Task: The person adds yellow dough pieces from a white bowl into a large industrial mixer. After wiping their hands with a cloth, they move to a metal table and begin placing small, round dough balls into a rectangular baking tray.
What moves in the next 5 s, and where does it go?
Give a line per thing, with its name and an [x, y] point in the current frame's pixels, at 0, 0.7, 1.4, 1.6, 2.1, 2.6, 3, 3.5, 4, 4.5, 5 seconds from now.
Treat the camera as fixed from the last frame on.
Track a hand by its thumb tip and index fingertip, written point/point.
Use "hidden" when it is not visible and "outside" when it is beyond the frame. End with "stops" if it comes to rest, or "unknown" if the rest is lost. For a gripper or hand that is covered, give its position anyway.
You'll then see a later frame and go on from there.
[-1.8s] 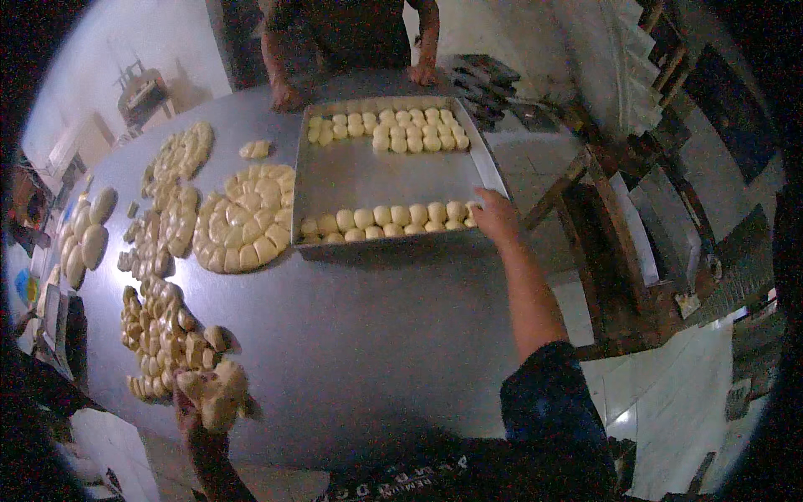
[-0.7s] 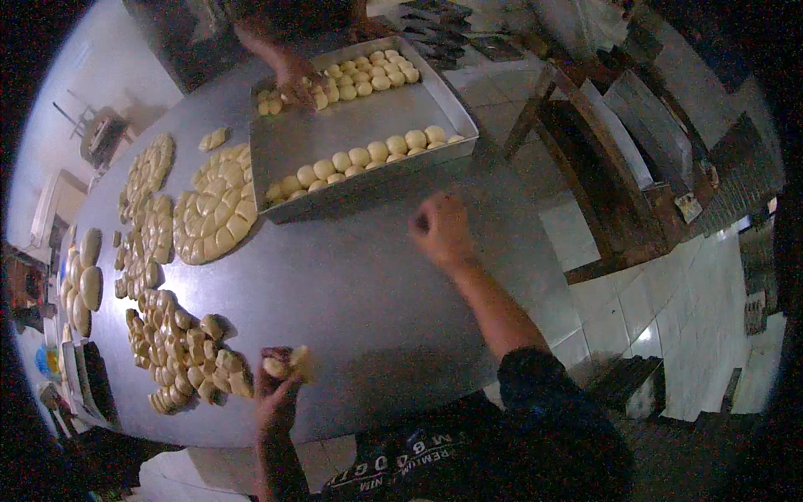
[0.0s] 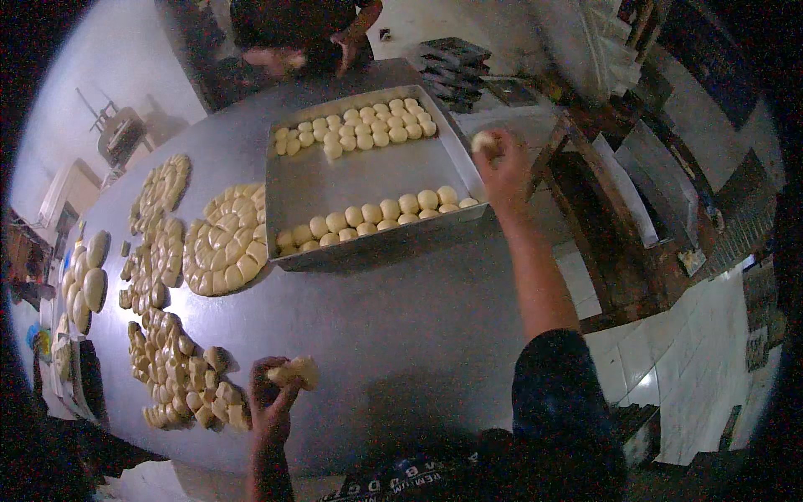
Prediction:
small dough ball: [484, 144] [448, 192] stops
small dough ball: [302, 371] [367, 332] [421, 296] [436, 290] [270, 231] stops
small dough ball: [279, 374] [282, 411] [283, 408] [242, 418] [279, 391] [305, 336] [330, 285] [366, 220] [286, 221] stops
small dough ball: hidden hidden hidden hidden hidden hidden [323, 453] [239, 404] [307, 376] [382, 327] [443, 283]
small dough ball: hidden hidden hidden hidden hidden hidden [301, 435] [222, 417] [283, 384] [278, 415] [264, 405]
left hand: [297, 385]/[279, 366] [292, 407]/[282, 408] [292, 406]/[283, 404] [256, 411]/[243, 411] [259, 409]/[272, 390] [231, 415]/[207, 409] [307, 439]/[281, 418] [231, 416]/[222, 410] [294, 391]/[289, 374] [296, 412]/[285, 406] [286, 407]/[271, 403]
right hand: [482, 144]/[489, 133] [382, 300]/[382, 282] [412, 300]/[413, 285] [430, 295]/[431, 276] [272, 301]/[262, 286] [367, 321]/[367, 301] [374, 321]/[378, 310] [361, 195]/[357, 190] [303, 384]/[286, 366] [371, 351]/[373, 335] [425, 301]/[428, 290]

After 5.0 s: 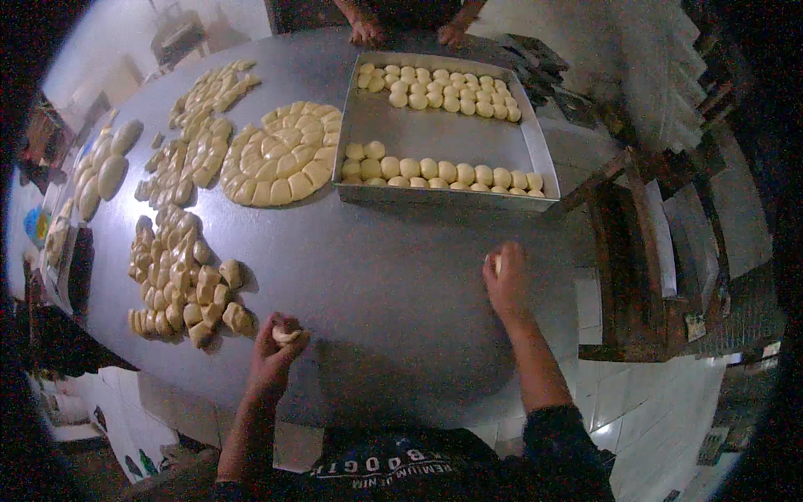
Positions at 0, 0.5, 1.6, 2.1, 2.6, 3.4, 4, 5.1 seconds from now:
small dough ball: [498, 264] [470, 118] [389, 149] stops
small dough ball: [285, 334] [289, 328] hidden [457, 118] [407, 151] stops
small dough ball: [236, 318] [236, 318] [301, 345] [289, 313] [368, 296] [476, 268] [432, 154] [427, 153]
small dough ball: hidden hidden hidden hidden hidden [263, 364] [294, 309] [298, 303]
left hand: [308, 342]/[293, 333] [309, 328]/[294, 324] [318, 343]/[314, 343] [311, 313]/[298, 309] [241, 332]/[242, 324] [251, 369]/[243, 346] [258, 347]/[249, 336] [290, 345]/[279, 341]
right hand: [478, 275]/[485, 265] [475, 112]/[484, 102] [450, 256]/[457, 252] [463, 111]/[469, 102] [441, 333]/[431, 314] [463, 283]/[468, 273] [449, 140]/[454, 134] [474, 255]/[483, 252]

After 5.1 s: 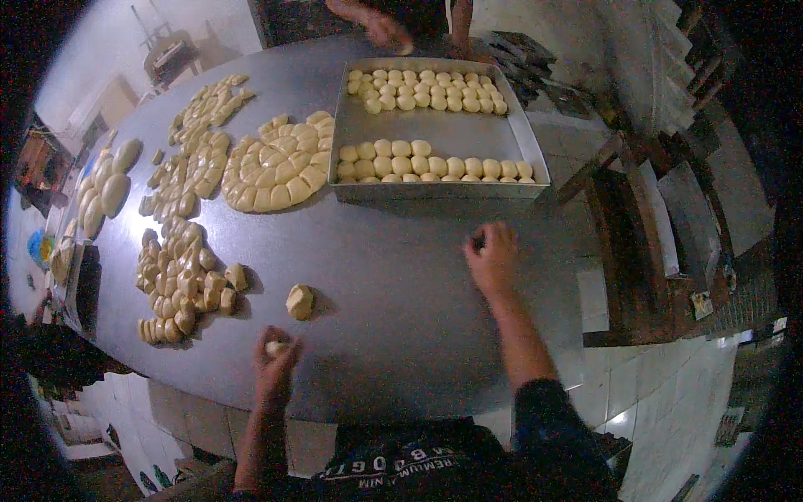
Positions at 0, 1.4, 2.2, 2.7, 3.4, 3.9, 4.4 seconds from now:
small dough ball: [481, 242] [429, 145] stops
small dough ball: [276, 348] hidden [514, 232] [447, 145] stops
small dough ball: [300, 301] hidden [240, 331] [355, 309] [484, 257] [475, 198] [464, 142]
small dough ball: hidden hidden hidden hidden [220, 298] [337, 336] [300, 312]
left hand: [294, 342]/[283, 339] [288, 321]/[285, 309] [254, 326]/[247, 320] [341, 318]/[357, 310] [228, 306]/[229, 290] [342, 344]/[342, 322] [301, 301]/[296, 298]
right hand: [469, 245]/[477, 241] [430, 313]/[437, 302] [517, 228]/[519, 216] [368, 295]/[354, 271] [474, 254]/[483, 243] [478, 285]/[484, 268] [478, 126]/[480, 119]

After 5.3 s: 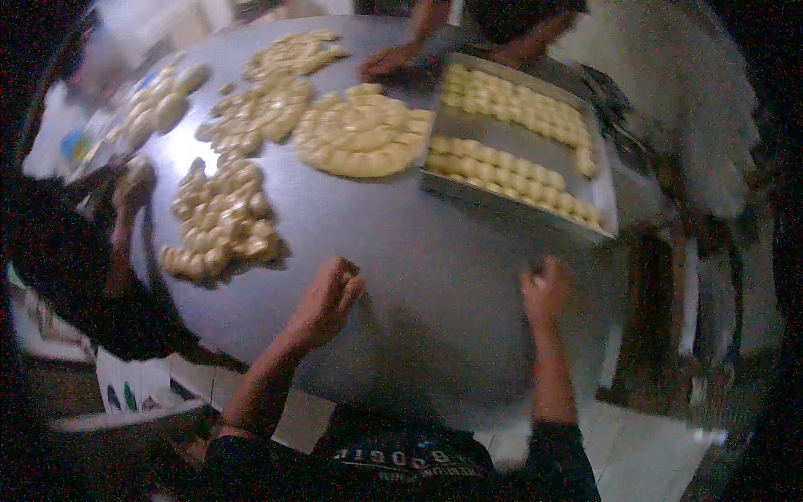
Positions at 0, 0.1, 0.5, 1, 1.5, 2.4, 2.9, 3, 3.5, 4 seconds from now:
small dough ball: [473, 299] [484, 300] [523, 301] [560, 175] [569, 184] stops
small dough ball: [350, 279] [360, 284] [347, 273] [346, 282] [501, 326] [540, 314] [590, 187] stops
small dough ball: hidden hidden hidden hidden [265, 247] [360, 295] [380, 283] [412, 296] [468, 311] [511, 321]
small dough ball: hidden hidden hidden hidden hidden [336, 286] [358, 278] [386, 293] [357, 304] [355, 306]
left hand: [356, 280]/[348, 275] [379, 286]/[367, 285] [352, 285]/[340, 271] [342, 279]/[342, 279] [264, 235]/[258, 212] [338, 294]/[341, 273] [364, 288]/[361, 263] [391, 303]/[392, 280] [372, 304]/[363, 301] [360, 317]/[356, 297]
right hand: [527, 269]/[541, 263] [483, 274]/[496, 267] [516, 313]/[521, 299] [561, 169]/[559, 167] [508, 289]/[519, 264] [524, 312]/[531, 296] [580, 184]/[575, 181] [495, 235]/[488, 225] [506, 267]/[521, 251] [505, 314]/[514, 311]

